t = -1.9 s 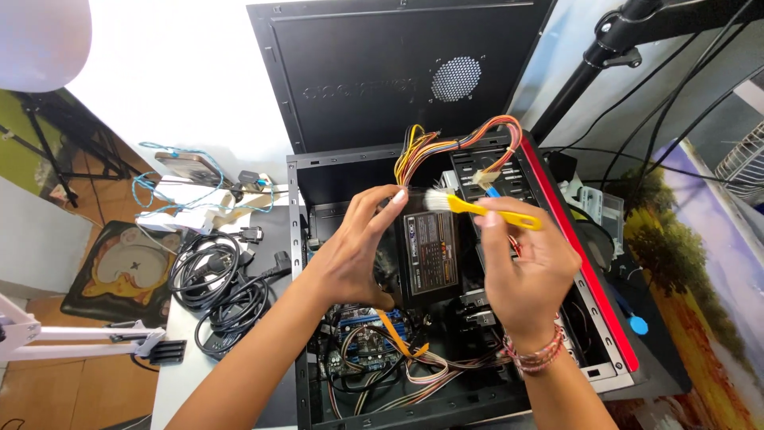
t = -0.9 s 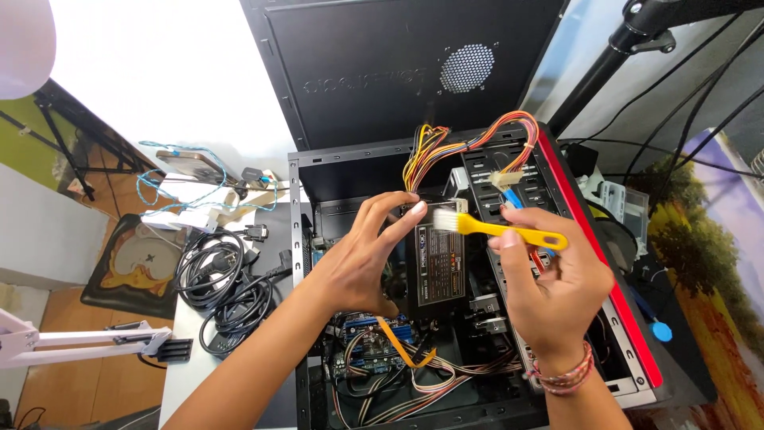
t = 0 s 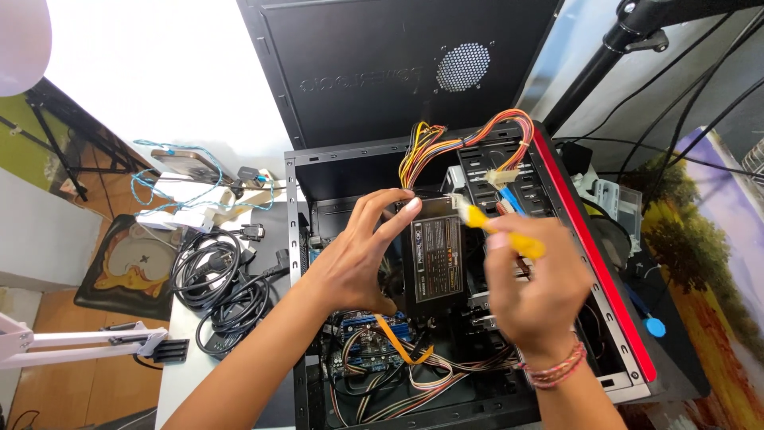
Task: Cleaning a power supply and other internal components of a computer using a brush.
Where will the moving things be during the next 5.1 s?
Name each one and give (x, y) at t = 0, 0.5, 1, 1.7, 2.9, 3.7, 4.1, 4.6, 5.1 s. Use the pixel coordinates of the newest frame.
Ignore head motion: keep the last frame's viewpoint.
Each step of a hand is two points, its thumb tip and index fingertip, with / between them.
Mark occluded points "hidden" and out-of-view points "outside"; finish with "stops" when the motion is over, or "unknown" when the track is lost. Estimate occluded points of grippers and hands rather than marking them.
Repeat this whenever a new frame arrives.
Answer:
yellow brush with white bristles: (497, 229) (471, 238) (494, 237) (503, 233) (460, 263) (494, 253) (509, 261) (474, 268) (471, 278)
right hand: (502, 233)/(498, 225) (486, 240)/(476, 230) (506, 235)/(498, 229) (516, 229)/(507, 223) (472, 261)/(462, 264) (510, 247)/(494, 246) (514, 257)/(505, 260) (484, 271)/(473, 269) (487, 276)/(472, 277)

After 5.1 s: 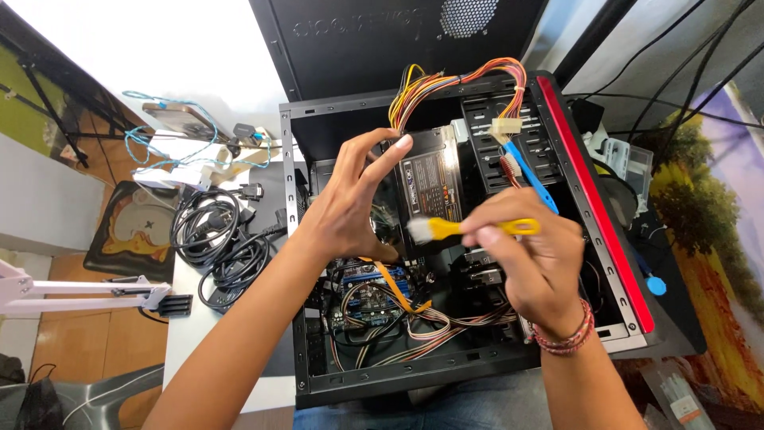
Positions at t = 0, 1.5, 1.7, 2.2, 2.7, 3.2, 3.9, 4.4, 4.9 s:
black power supply with colored cables: (418, 191) (419, 187) (419, 187) (417, 186) (420, 185) (420, 183) (423, 190) (426, 184) (420, 164)
yellow brush with white bristles: (470, 228) (509, 225) (518, 218) (518, 219) (468, 236) (500, 227) (540, 183) (454, 141) (499, 118)
left hand: (393, 258)/(408, 143) (400, 259)/(400, 138) (400, 258)/(399, 138) (402, 260)/(399, 138) (402, 260)/(399, 138) (402, 254)/(396, 135) (399, 258)/(408, 145) (398, 247)/(418, 148) (403, 237)/(350, 92)
right hand: (487, 226)/(471, 227) (529, 220)/(510, 219) (541, 210)/(519, 209) (537, 208)/(516, 208) (486, 223)/(473, 226) (514, 212)/(500, 223) (530, 170)/(510, 171) (393, 193)/(452, 118) (451, 151)/(475, 92)

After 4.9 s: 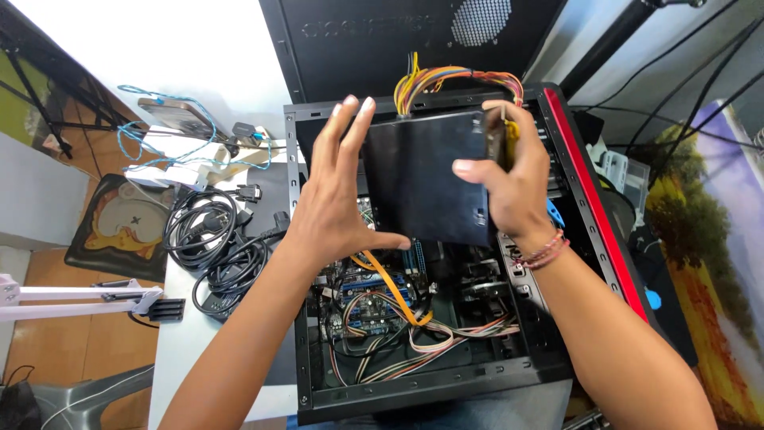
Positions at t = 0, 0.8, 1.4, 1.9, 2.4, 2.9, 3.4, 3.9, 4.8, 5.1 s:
black power supply with colored cables: (430, 179) (453, 180) (455, 188) (452, 196) (451, 195) (443, 192) (440, 184) (433, 179) stops
yellow brush with white bristles: (510, 137) (543, 126) (574, 116) (498, 190) (446, 194) (520, 168) (513, 154) (520, 152) (459, 187) (489, 172)
left hand: (408, 251)/(365, 105) (401, 259)/(381, 109) (398, 267)/(396, 136) (394, 272)/(400, 142) (395, 273)/(400, 139) (394, 256)/(404, 145) (395, 248)/(392, 135) (394, 240)/(388, 134) stops
right hand: (460, 167)/(486, 110) (515, 167)/(490, 106) (551, 114)/(539, 89) (523, 180)/(493, 177) (442, 192)/(438, 186) (535, 151)/(512, 155) (527, 145)/(505, 142) (514, 149)/(513, 144) (461, 183)/(447, 171) (495, 166)/(482, 155)

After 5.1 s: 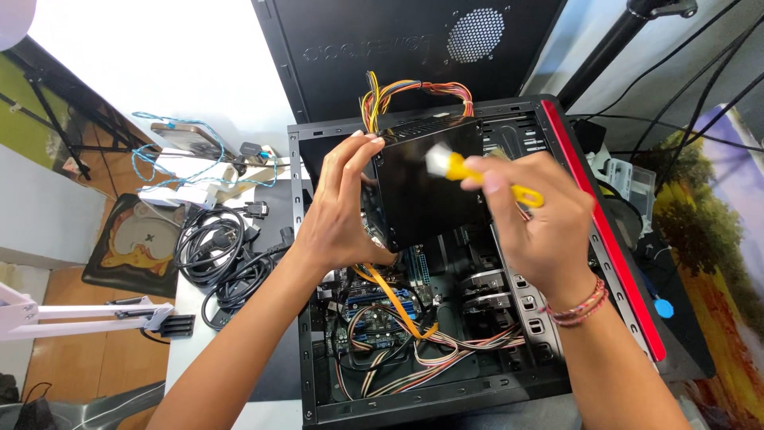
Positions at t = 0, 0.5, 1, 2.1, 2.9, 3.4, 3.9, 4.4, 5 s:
black power supply with colored cables: (430, 182) (428, 179) (425, 178) (425, 175) (421, 172) stops
yellow brush with white bristles: (482, 178) (510, 163) (487, 178) (467, 189) (514, 164) (510, 179) (465, 201) (431, 234) (484, 198)
left hand: (394, 249)/(379, 141) (396, 245)/(380, 140) (394, 245)/(378, 138) (395, 248)/(371, 134) stops
right hand: (487, 172)/(474, 161) (507, 159)/(501, 156) (482, 178)/(477, 175) (464, 184)/(457, 181) (512, 155)/(504, 154) (510, 165)/(501, 173) (459, 193)/(456, 201) (428, 228)/(423, 237) (477, 192)/(475, 195)

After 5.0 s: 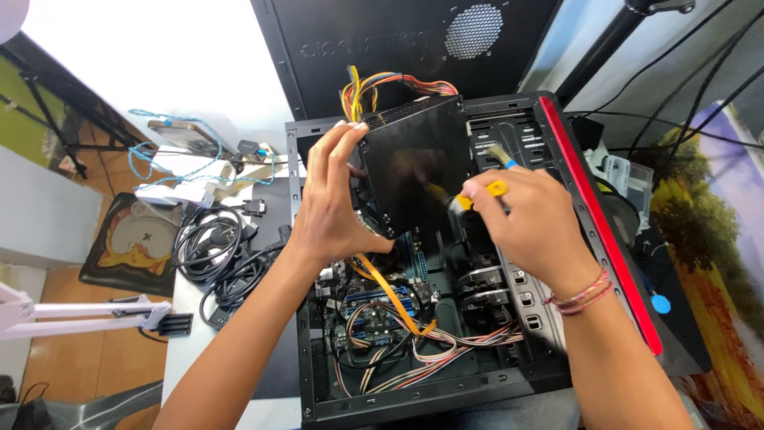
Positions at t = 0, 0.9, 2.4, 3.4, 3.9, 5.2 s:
black power supply with colored cables: (414, 165) (421, 178) (437, 201) stops
yellow brush with white bristles: (477, 196) (552, 150) (485, 179) (533, 152) (568, 146) (524, 159)
red toothbrush: (562, 247) (562, 247) (562, 247) (562, 247) (562, 247) (542, 160)
left hand: (391, 239)/(363, 127) (384, 239)/(380, 141) (410, 251)/(406, 169) (416, 240)/(405, 170) (414, 241)/(400, 166) (411, 235)/(399, 166)
right hand: (471, 190)/(469, 193) (522, 145)/(501, 166) (453, 240)/(447, 162) (486, 200)/(490, 133) (546, 155)/(551, 123) (511, 169)/(521, 158)

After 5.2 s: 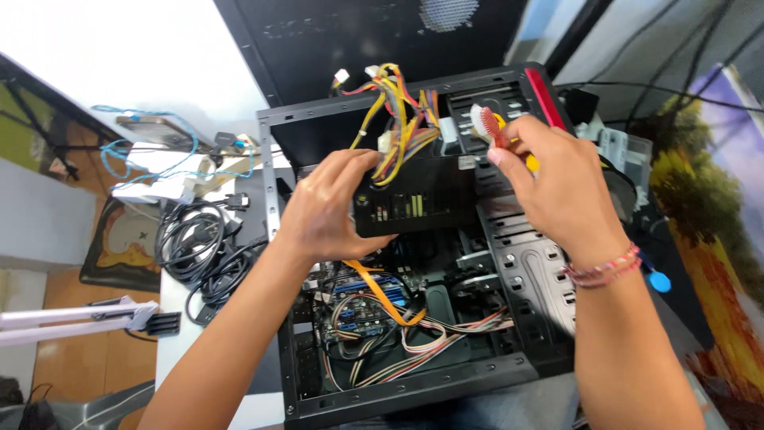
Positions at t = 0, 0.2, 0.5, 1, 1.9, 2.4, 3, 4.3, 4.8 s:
black power supply with colored cables: (414, 193) (411, 201) (403, 204) (401, 197) stops
red toothbrush: (506, 143) (442, 173) (409, 179) (407, 186) (421, 196) (433, 194) (423, 205) (428, 203) (429, 200)
right hand: (492, 154)/(503, 141) (448, 182)/(435, 169) (417, 199)/(415, 188) (414, 209)/(423, 199) (425, 197)/(422, 187) (431, 192)/(437, 180) (428, 201)/(437, 189) (436, 202)/(447, 192) (442, 196)/(452, 182)

